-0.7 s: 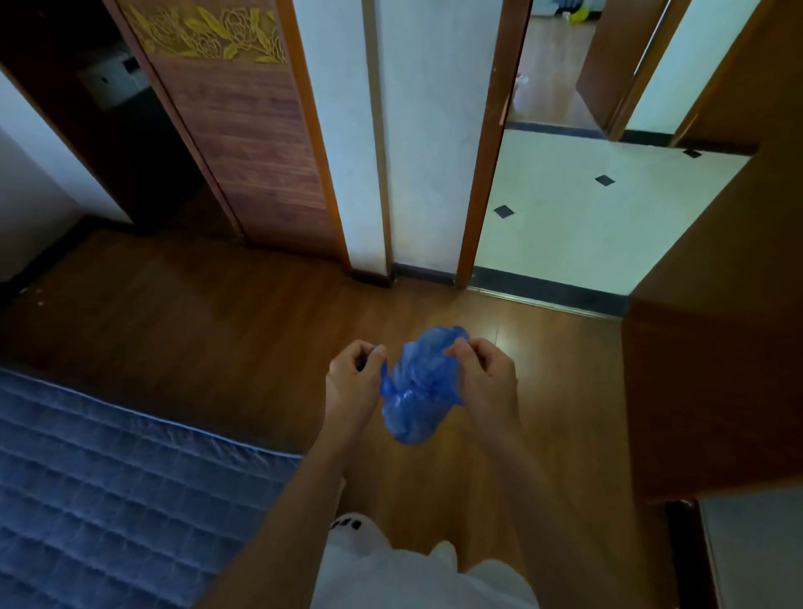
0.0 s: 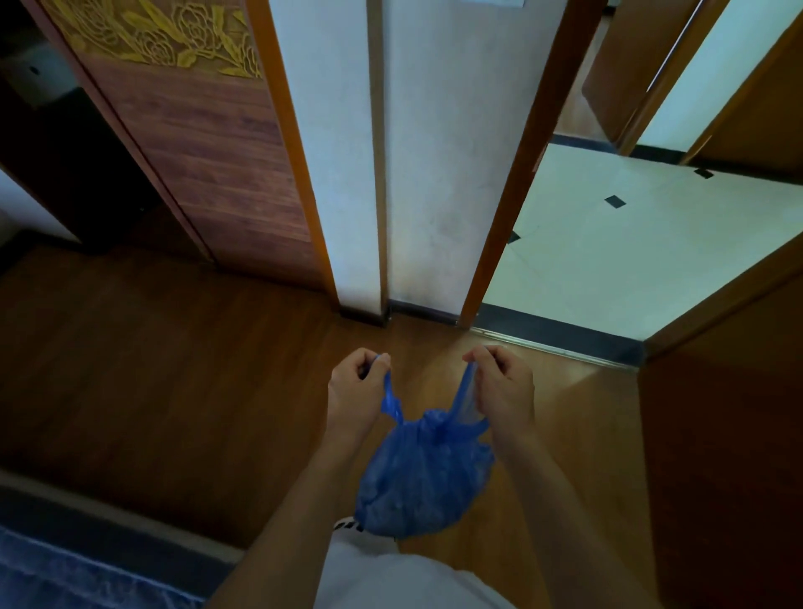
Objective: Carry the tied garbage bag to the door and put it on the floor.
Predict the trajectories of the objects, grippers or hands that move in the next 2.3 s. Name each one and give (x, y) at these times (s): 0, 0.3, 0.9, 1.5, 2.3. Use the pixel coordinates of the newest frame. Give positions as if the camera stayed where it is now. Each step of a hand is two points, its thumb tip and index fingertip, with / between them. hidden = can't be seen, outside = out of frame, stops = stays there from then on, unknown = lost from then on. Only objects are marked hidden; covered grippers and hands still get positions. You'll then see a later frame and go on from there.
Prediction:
blue plastic garbage bag: (424, 471) (388, 283) (411, 258) (424, 192) (413, 283)
left hand: (383, 358)/(385, 377) (364, 273)/(364, 287) (378, 199)/(382, 210) (404, 189)/(405, 197) (405, 274)/(403, 277)
right hand: (476, 348)/(461, 360) (443, 267)/(430, 275) (450, 189)/(439, 195) (443, 175)/(443, 178) (425, 270)/(426, 275)

